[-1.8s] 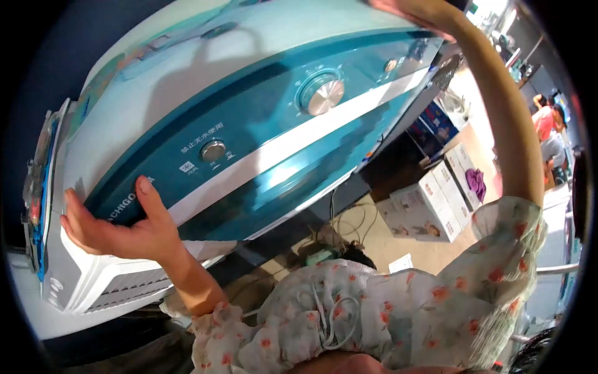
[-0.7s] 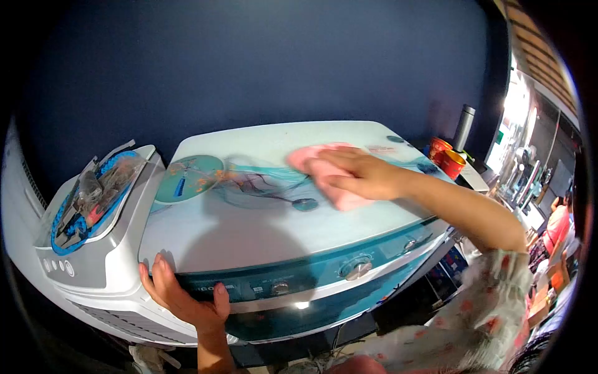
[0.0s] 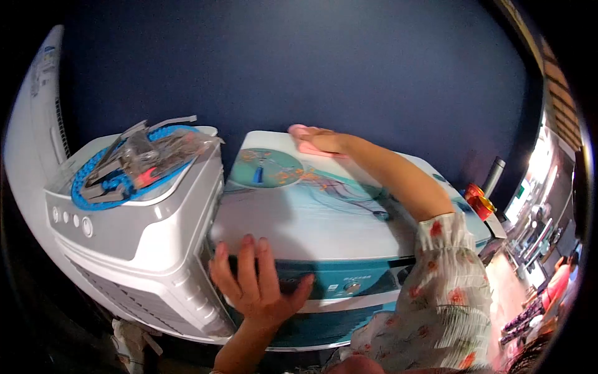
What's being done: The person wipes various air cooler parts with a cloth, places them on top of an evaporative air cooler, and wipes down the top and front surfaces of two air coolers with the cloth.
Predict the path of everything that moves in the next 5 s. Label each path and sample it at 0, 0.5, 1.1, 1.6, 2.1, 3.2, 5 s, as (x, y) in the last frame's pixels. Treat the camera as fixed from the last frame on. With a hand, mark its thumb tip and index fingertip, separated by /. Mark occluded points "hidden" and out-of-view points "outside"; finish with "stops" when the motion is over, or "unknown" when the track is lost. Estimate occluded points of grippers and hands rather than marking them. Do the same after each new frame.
pink cloth: (308, 140) (267, 223) (328, 158) (393, 180) (300, 166) (346, 244) (343, 206)
left hand: (309, 277)/(261, 243) (304, 279)/(228, 257) (299, 269)/(232, 246) (297, 271)/(216, 256) (285, 279)/(206, 247) (280, 279)/(185, 259) (353, 201)/(304, 172)
right hand: (299, 134)/(296, 143) (288, 255)/(255, 207) (318, 160)/(313, 157) (403, 158)/(384, 167) (288, 159)/(291, 151) (345, 281)/(328, 224) (487, 239)/(477, 226)

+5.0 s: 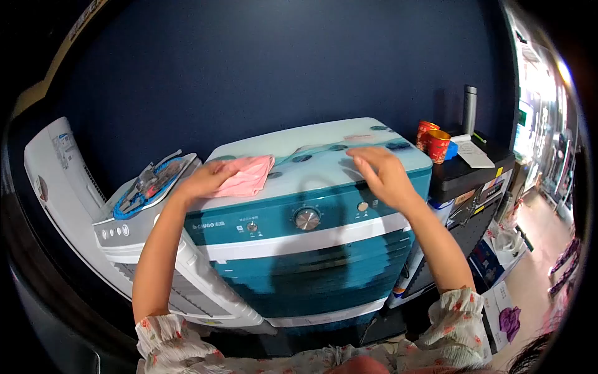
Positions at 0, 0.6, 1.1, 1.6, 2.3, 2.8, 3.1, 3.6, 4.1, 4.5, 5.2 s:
pink cloth: (243, 176) (245, 146) (356, 125) (418, 147) (370, 181) (199, 201) (229, 159) (353, 128) (326, 189) (186, 217) (437, 199)
left hand: (233, 170)/(219, 163) (254, 140)/(257, 139) (368, 122)/(363, 124) (422, 146)/(421, 143) (363, 197)/(373, 172) (198, 200)/(200, 188) (234, 159)/(233, 166) (359, 127)/(356, 129) (324, 204)/(335, 177) (184, 224)/(174, 204) (262, 252)/(238, 230)
right hand: (358, 163)/(351, 155) (371, 189)/(367, 171) (371, 190)/(372, 173) (382, 206)/(379, 190) (430, 194)/(427, 179) (413, 176)/(408, 165) (414, 181)/(411, 167) (411, 183)/(410, 167) (413, 181)/(410, 164) (413, 187)/(410, 171) (431, 207)/(441, 181)

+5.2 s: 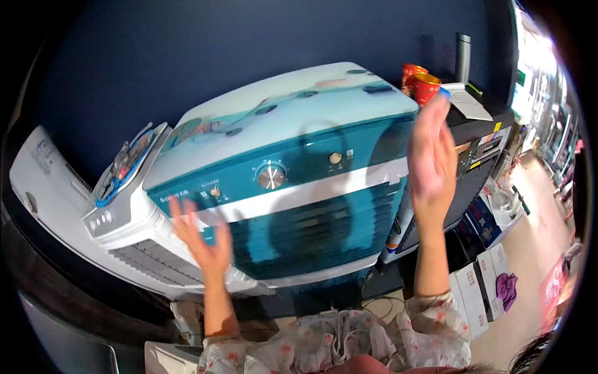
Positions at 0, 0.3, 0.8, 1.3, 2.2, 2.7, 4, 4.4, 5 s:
pink cloth: (423, 150) (387, 160) (371, 174) (373, 202) (318, 166) (276, 248) (245, 252) (211, 235) (161, 219)
left hand: (220, 220)/(189, 200) (160, 178)/(160, 169) (160, 177)/(161, 169) (161, 178)/(160, 171) (161, 178)/(159, 172) (259, 286)/(234, 249) (223, 258)/(225, 233) (223, 238)/(191, 225) (158, 212)/(138, 210)
right hand: (416, 159)/(428, 128) (392, 172)/(388, 152) (365, 189)/(362, 172) (376, 214)/(371, 197) (319, 193)/(302, 179) (289, 268)/(277, 256) (253, 247)/(248, 228) (269, 232)/(250, 216) (300, 129)/(298, 121)

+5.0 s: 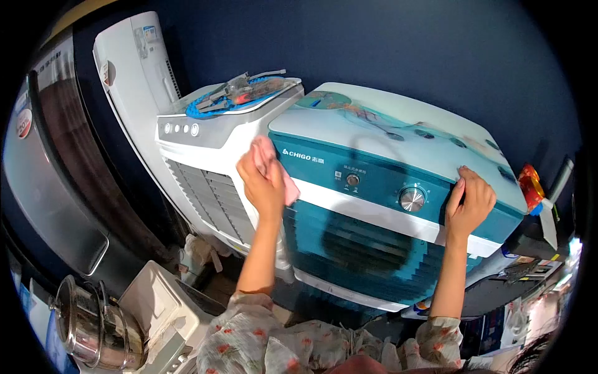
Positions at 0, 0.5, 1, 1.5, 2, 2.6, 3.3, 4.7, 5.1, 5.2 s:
pink cloth: (274, 171) (287, 192) (397, 268) (448, 162) (525, 203) (487, 271) (270, 98) (261, 100) (309, 95) (352, 108)
blue textured mat with grey plastic strips: (234, 96) (234, 96) (234, 96) (234, 96) (234, 96) (232, 95) (216, 95) (210, 98) (234, 87) (264, 83)
narrow clear packet with black cable: (237, 88) (237, 88) (237, 88) (237, 88) (237, 88) (237, 88) (235, 86) (235, 82) (267, 72) (301, 70)
wide plastic bag of parts with red pieces: (263, 90) (263, 90) (263, 90) (263, 90) (263, 90) (263, 90) (251, 87) (265, 76) (303, 67) (341, 73)
left hand: (274, 162)/(252, 147) (284, 180)/(265, 172) (399, 282)/(397, 247) (381, 178)/(379, 155) (376, 181)/(376, 155) (196, 102)/(204, 109) (192, 109)/(206, 112) (194, 108)/(194, 107) (214, 94)/(213, 91) (240, 91)/(238, 84)
right hand: (462, 180)/(463, 172) (464, 182)/(464, 170) (391, 297)/(416, 256) (448, 171)/(449, 159) (523, 218)/(531, 192) (507, 266)/(512, 249) (264, 70)/(260, 87) (244, 75)/(248, 82) (293, 60)/(292, 71) (338, 66)/(335, 80)

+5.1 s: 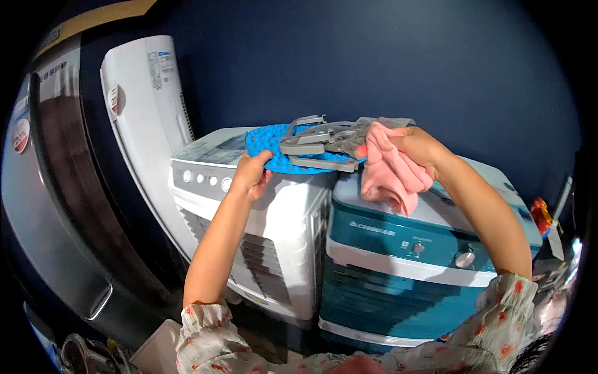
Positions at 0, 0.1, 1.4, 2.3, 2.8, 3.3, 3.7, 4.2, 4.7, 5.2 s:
pink cloth: (392, 170) (429, 186) (503, 308) (508, 283) (512, 270) (516, 208) (516, 217) (550, 231) (532, 211) (494, 265)
blue textured mat with grey plastic strips: (301, 148) (334, 150) (440, 187) stops
narrow clear packet with black cable: (338, 137) (378, 141) hidden (514, 205) (507, 197) (494, 151) (494, 166) (517, 196) (512, 219) (506, 226)
wide plastic bag of parts with red pieces: (369, 134) (404, 144) (496, 202) (500, 228) (494, 225) (493, 181) (487, 192) (522, 219) stops
left hand: (272, 151)/(268, 146) (308, 153)/(303, 144) (497, 217)/(491, 207) (497, 260)/(504, 250) (506, 201)/(498, 192) (473, 138)/(478, 135) (472, 149)/(474, 146) (491, 197)/(494, 185) (490, 243)/(487, 219) (476, 269)/(483, 261)
right hand: (379, 134)/(373, 143) (421, 147)/(415, 158) (519, 288)/(512, 282) (526, 264)/(519, 254) (530, 245)/(521, 237) (528, 187)/(520, 187) (523, 195)/(518, 199) (555, 225)/(567, 209) (528, 219)/(538, 200) (519, 251)/(506, 235)

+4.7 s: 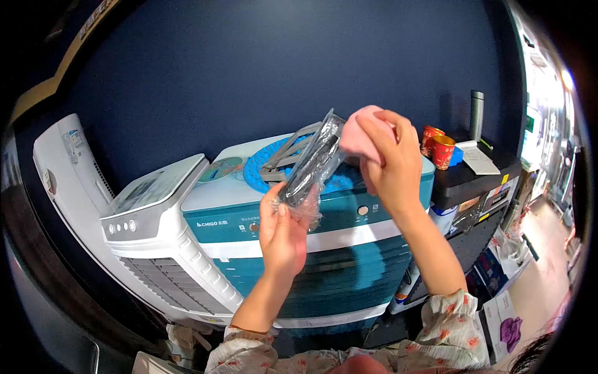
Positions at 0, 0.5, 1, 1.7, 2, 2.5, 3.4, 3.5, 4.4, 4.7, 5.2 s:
pink cloth: (364, 140) (347, 224) (355, 246) (381, 263) (389, 262) (402, 277) (384, 305) (389, 306) (420, 304) (429, 299) (421, 291)
narrow clear packet with black cable: (311, 166) (320, 176) (329, 218) (361, 290) (362, 267) (330, 258) (332, 107) (320, 119) (279, 154) stops
wide plastic bag of parts with red pieces: (378, 156) (378, 156) (378, 156) (378, 156) (378, 156) (378, 156) (378, 156) (378, 156) (391, 156) (426, 145) (451, 234)
left hand: (283, 205)/(284, 180) (302, 238)/(303, 226) (333, 254)/(322, 223) (369, 291)/(371, 273) (372, 291)/(370, 266) (321, 254)/(335, 237) (337, 112)/(322, 102) (325, 120)/(311, 112) (364, 155)/(350, 151) (386, 121)/(380, 111) (404, 255)/(396, 238)
right hand: (369, 152)/(362, 123) (379, 196)/(358, 184) (347, 236)/(349, 217) (378, 267)/(377, 251) (387, 268)/(389, 249) (424, 265)/(418, 256) (385, 303)/(387, 282) (393, 304)/(394, 283) (441, 279)/(424, 284) (445, 280)/(430, 285) (404, 300)/(434, 286)

